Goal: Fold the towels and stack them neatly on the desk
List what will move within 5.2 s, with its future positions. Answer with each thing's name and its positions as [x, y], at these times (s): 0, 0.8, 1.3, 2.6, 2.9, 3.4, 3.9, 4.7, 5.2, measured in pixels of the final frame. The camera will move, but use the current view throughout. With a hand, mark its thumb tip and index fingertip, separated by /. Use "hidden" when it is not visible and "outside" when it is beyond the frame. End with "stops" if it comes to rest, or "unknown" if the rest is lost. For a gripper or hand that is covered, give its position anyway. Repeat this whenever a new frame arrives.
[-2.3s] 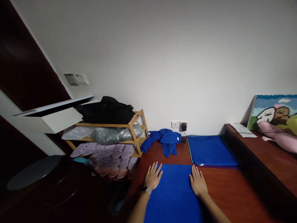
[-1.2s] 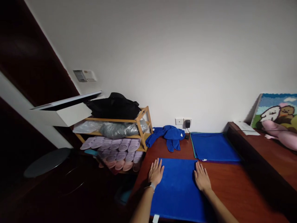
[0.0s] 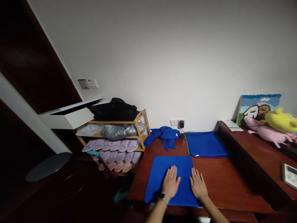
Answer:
left hand: [178, 177]/[176, 166] [158, 178]/[154, 169] [187, 190]/[186, 177] [170, 185]/[167, 175] [157, 186]/[153, 176] [181, 176]/[179, 166] [159, 171]/[156, 164] [184, 165]/[183, 157] [159, 161]/[156, 156]
right hand: [191, 178]/[192, 170] [190, 178]/[191, 170] [191, 188]/[191, 178] [190, 191]/[190, 181] [190, 188]/[191, 178] [189, 177]/[191, 169] [189, 177]/[190, 169] [188, 163]/[188, 157] [187, 163]/[188, 157]

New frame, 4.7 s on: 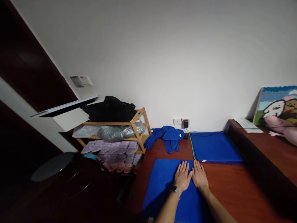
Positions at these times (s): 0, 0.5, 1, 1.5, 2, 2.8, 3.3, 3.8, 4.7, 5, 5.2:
left hand: [189, 173]/[188, 162] [160, 166]/[157, 159] [176, 168]/[174, 158] [160, 175]/[157, 166] [171, 179]/[169, 168] [152, 196]/[152, 183] [190, 206]/[188, 190] [154, 200]/[151, 187] [157, 175]/[155, 166] stops
right hand: [193, 169]/[193, 161] [193, 169]/[194, 161] [192, 170]/[194, 162] [192, 170]/[194, 162] [193, 187]/[195, 177] [194, 203]/[195, 189] [195, 210]/[194, 194] [193, 194]/[195, 182] [189, 169]/[190, 162] [202, 156]/[202, 150] [205, 159]/[205, 152]

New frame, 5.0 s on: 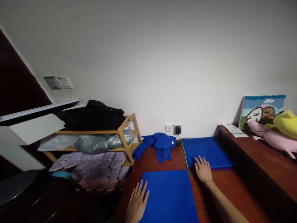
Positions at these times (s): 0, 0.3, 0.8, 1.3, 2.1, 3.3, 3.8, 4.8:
blue towel: [166, 198] [166, 198] [166, 198] [166, 198] outside [227, 209] [231, 207] [208, 155]
stack of folded towels: [206, 152] [207, 154] [215, 185] [229, 212] [229, 212] [229, 212] [233, 211] [208, 156]
left hand: [148, 192]/[146, 180] [145, 193]/[144, 181] [135, 200]/[135, 187] outside outside outside [167, 217]/[168, 206] [144, 202]/[144, 190]
right hand: [196, 165]/[195, 158] [199, 167]/[198, 160] [204, 211]/[202, 196] outside/[198, 219] outside outside [216, 213]/[213, 197] [201, 159]/[201, 153]

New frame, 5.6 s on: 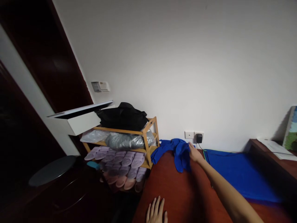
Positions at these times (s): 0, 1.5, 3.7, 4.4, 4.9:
blue towel: [180, 151] hidden outside [226, 221] outside

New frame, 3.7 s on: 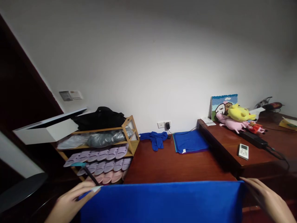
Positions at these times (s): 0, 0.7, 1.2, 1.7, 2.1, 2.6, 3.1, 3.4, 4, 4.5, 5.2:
blue towel: [165, 204] [172, 159] [171, 174] stops
left hand: [104, 185]/[103, 188] [120, 176]/[122, 173] unknown
right hand: [248, 189]/[238, 177] [225, 163]/[223, 160] [222, 190]/[216, 183] [210, 169]/[208, 167] [193, 161]/[193, 155] [186, 158]/[186, 153] [189, 161]/[191, 156] [201, 161]/[203, 155] [177, 162]/[177, 156] [199, 160]/[199, 155] [204, 157]/[203, 153]

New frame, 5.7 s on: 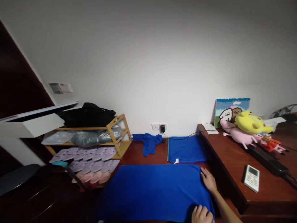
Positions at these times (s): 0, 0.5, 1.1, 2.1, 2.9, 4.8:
blue towel: [157, 191] [149, 193] [133, 198] [121, 202] [131, 201] [151, 198]
left hand: [212, 218]/[211, 218] [186, 210]/[183, 210] [95, 216]/[98, 222] [73, 216]/[77, 217] [73, 186]/[79, 180] [101, 218]/[111, 221]
right hand: [202, 172]/[200, 169] [188, 157]/[188, 158] [119, 167]/[118, 167] [123, 161]/[128, 162] [155, 172]/[162, 170] [170, 152]/[174, 148]

